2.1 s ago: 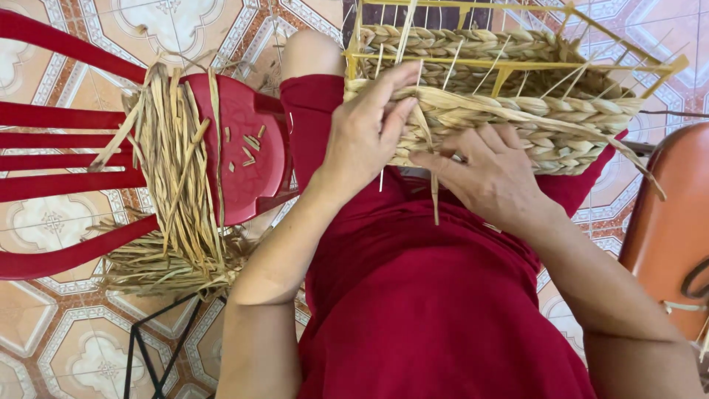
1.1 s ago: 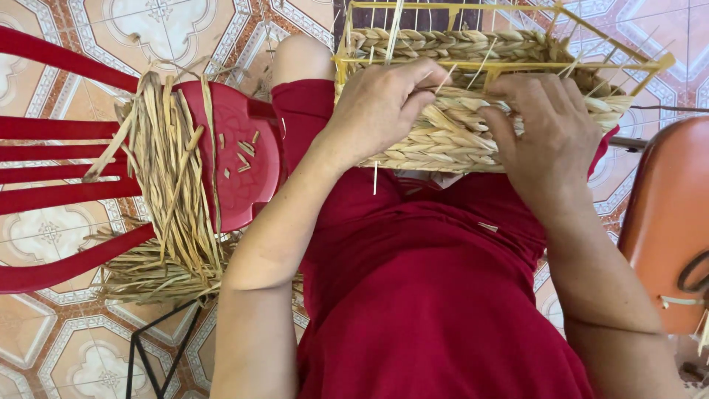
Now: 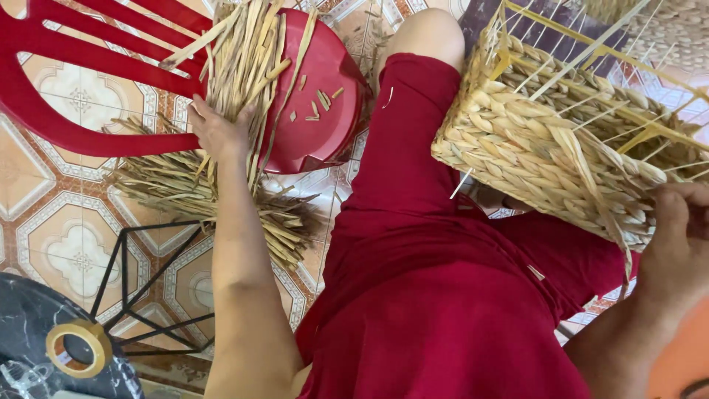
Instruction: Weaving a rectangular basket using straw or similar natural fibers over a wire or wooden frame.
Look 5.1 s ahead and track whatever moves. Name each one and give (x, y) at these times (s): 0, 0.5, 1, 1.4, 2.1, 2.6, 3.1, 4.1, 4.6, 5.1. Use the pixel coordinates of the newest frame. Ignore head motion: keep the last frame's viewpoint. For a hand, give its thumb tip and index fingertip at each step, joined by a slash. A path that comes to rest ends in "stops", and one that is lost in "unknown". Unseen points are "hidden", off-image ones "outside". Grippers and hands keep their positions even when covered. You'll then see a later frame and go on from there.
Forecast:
woven straw basket on yellow wire frame: (571, 127) (577, 132) (574, 130) (572, 132) (586, 132) (657, 162) (699, 174) (682, 157) (689, 160) (703, 164)
bundle of dried straw strips: (241, 78) (252, 87) (264, 90) (261, 82) (257, 105) stops
long flat straw strip: hidden hidden hidden hidden outside (597, 219) outside outside outside outside
left hand: (248, 109)/(194, 93) (251, 122)/(221, 97) (292, 150)/(276, 108) (290, 91)/(289, 87) outside (544, 217)/(546, 223) (578, 146)/(596, 126) (566, 148)/(571, 145) (597, 125)/(601, 114) (607, 140)/(604, 131)
right hand: (670, 196)/(662, 194) (660, 198)/(657, 195) (657, 194)/(662, 193) (654, 199)/(657, 196) (687, 205)/(686, 202) (624, 239)/(613, 201) outside (588, 146)/(607, 126) (586, 187)/(620, 182) (651, 179)/(675, 172)

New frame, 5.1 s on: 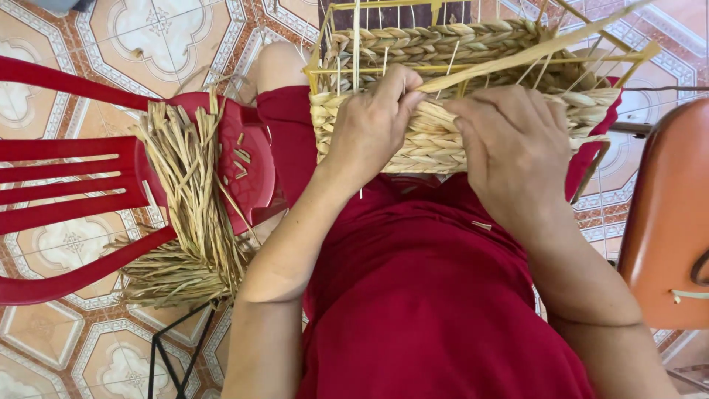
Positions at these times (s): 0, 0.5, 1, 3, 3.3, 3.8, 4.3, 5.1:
long flat straw strip: (521, 55) (593, 135) (488, 101) (476, 41) (470, 40) (379, 67) (456, 40) (550, 50)
left hand: (423, 94)/(413, 89) (432, 85)/(429, 87) (437, 83)/(442, 80) (455, 89)/(445, 96) (453, 94)/(449, 95) (441, 99)/(449, 81) (453, 116)/(460, 101) (468, 99)/(461, 93)
right hand: (458, 115)/(463, 103) (446, 122)/(450, 103) (510, 103)/(524, 105) (510, 28)/(499, 7) (461, 81)/(450, 81) (478, 67)/(479, 82) (514, 49)/(510, 46) unknown

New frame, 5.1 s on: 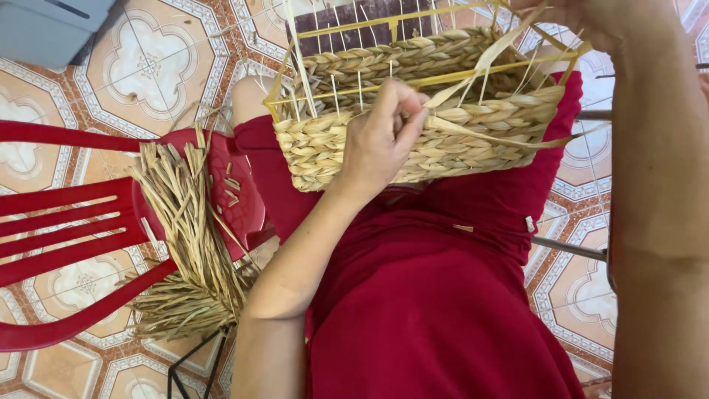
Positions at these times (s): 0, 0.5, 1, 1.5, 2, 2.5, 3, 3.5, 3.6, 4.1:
long flat straw strip: (487, 58) (476, 74) (423, 99) (478, 173) (514, 138) (505, 119) (509, 102) (473, 64) (493, 65) (518, 51)
left hand: (423, 111)/(415, 107) (424, 129)/(420, 106) (403, 145)/(408, 126) (552, 333)/(600, 331) (390, 120)/(399, 105) (390, 118)/(425, 94) (434, 113)/(427, 102) (425, 102)/(421, 97) (436, 99)/(430, 94) (441, 104)/(451, 97)

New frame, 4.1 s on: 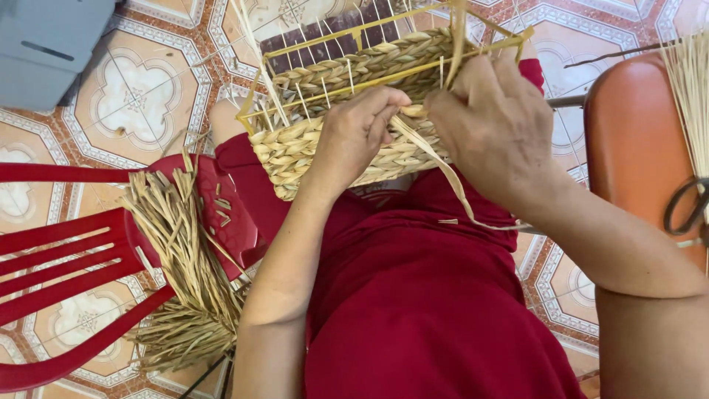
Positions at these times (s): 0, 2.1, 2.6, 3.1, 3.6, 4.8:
long flat straw strip: (456, 50) (453, 103) stops
black-handled scissors: (689, 207) (672, 205) (673, 205) (673, 208) hidden outside
thin pale stick: (264, 69) (263, 97) (262, 96) (262, 102) hidden (576, 85)
left hand: (400, 107)/(408, 100) (272, 103)/(266, 102) (260, 102)/(260, 102) (246, 85)/(244, 79) (189, 74)/(206, 82) (500, 174)/(503, 167)
right hand: (440, 105)/(446, 106) outside/(690, 163) (696, 182)/(678, 168) (696, 187)/(679, 170) unknown

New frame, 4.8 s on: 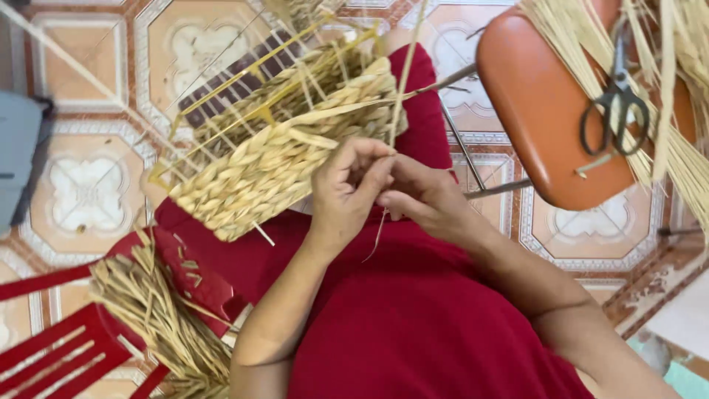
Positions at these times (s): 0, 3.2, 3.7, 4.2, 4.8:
black-handled scissors: (618, 91) (578, 141) hidden hidden (183, 185)
thin pale stick: (100, 89) hidden (143, 172) (126, 179) (95, 189)
right hand: (392, 194)/(379, 165) (587, 138)/(581, 137) unknown

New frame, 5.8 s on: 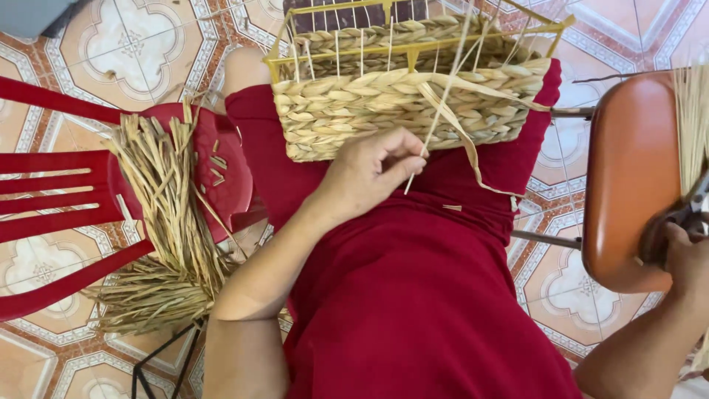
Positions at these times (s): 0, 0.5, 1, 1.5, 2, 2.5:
long flat straw strip: (493, 93) (493, 93) (459, 81) (474, 86) (489, 91) (474, 81)
black-handled scissors: (685, 219) (674, 234) stops
thin pale stick: (442, 100) (505, 119) (472, 50) (438, 58) (433, 60) (434, 120)
left hand: (419, 158)/(415, 152) (479, 178)/(478, 167) (437, 96)/(448, 84) (446, 65)/(437, 33) (444, 56)/(435, 44) (464, 82)/(458, 79)
right hand: (678, 227)/(683, 229) (519, 136)/(514, 122) (486, 45)/(487, 41) (460, 49)/(459, 32) (455, 120)/(467, 106) (492, 70)/(508, 72)

